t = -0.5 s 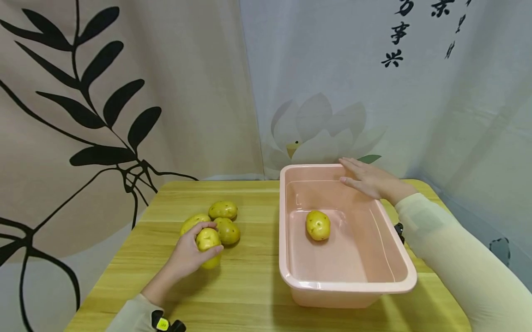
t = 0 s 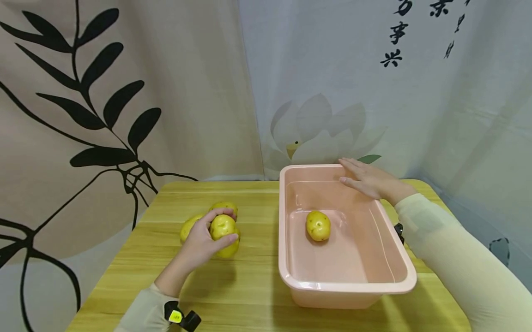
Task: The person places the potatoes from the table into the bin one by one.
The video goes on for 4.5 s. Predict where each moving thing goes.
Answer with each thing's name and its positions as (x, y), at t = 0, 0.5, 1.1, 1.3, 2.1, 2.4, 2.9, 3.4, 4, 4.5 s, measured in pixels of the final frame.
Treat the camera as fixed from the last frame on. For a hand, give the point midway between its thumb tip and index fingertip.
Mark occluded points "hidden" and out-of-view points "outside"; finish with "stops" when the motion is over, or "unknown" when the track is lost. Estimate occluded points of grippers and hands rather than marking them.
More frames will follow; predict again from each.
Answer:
yellow potato: (224, 235) (239, 221) (263, 210) (279, 209) (320, 215) (326, 219) (333, 235) (328, 242) (320, 255) (322, 253)
left hand: (231, 225) (246, 211) (271, 200) (288, 200) (331, 209) (339, 215) (345, 235) (340, 247) (332, 259) (333, 258)

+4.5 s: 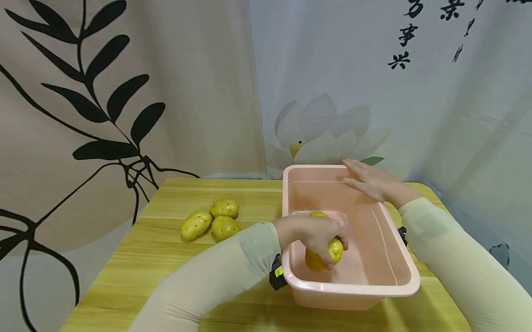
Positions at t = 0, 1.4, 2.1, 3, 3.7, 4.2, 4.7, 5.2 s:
yellow potato: (324, 254) (346, 253) (341, 251) stops
left hand: (334, 259) (337, 250) (338, 248) (346, 235) (331, 224) (311, 215) (280, 204) (258, 199)

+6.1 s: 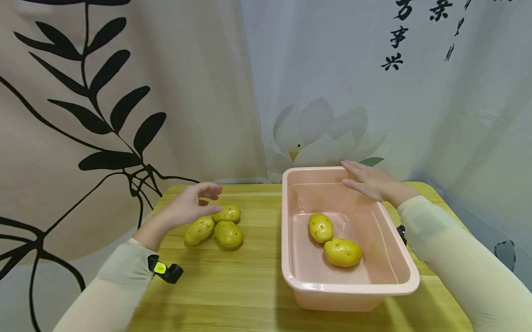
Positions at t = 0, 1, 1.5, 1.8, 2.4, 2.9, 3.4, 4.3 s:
left hand: (219, 198) (199, 209) (199, 216) (199, 219) (204, 223) (204, 224) (202, 230) (204, 236)

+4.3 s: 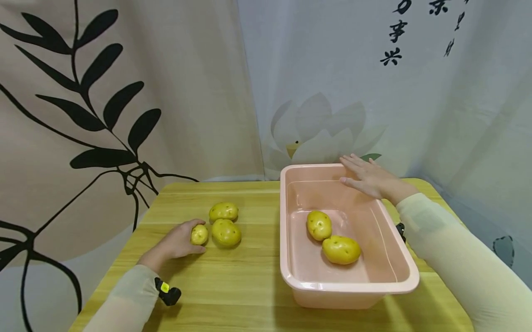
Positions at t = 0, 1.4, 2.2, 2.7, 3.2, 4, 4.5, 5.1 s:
yellow potato: (198, 236) (191, 232) (187, 234) (188, 228) (196, 220) (216, 212) (231, 209) (242, 206)
left hand: (201, 235) (195, 228) (191, 228) (191, 219) (200, 211) (221, 205) (235, 202) (249, 198)

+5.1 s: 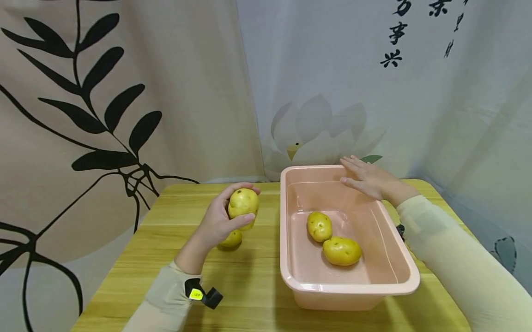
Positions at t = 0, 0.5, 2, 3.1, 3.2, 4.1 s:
yellow potato: (243, 208) (258, 207) (322, 209) (341, 224) (340, 228) (333, 245)
left hand: (249, 200) (265, 201) (331, 207) (348, 227) (348, 230) (338, 245)

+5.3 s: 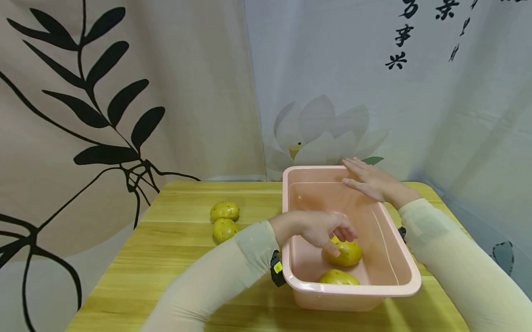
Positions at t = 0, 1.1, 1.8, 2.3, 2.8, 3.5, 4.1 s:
left hand: (341, 247) (347, 238) (339, 223) (303, 217) (271, 208) (240, 213) (223, 216)

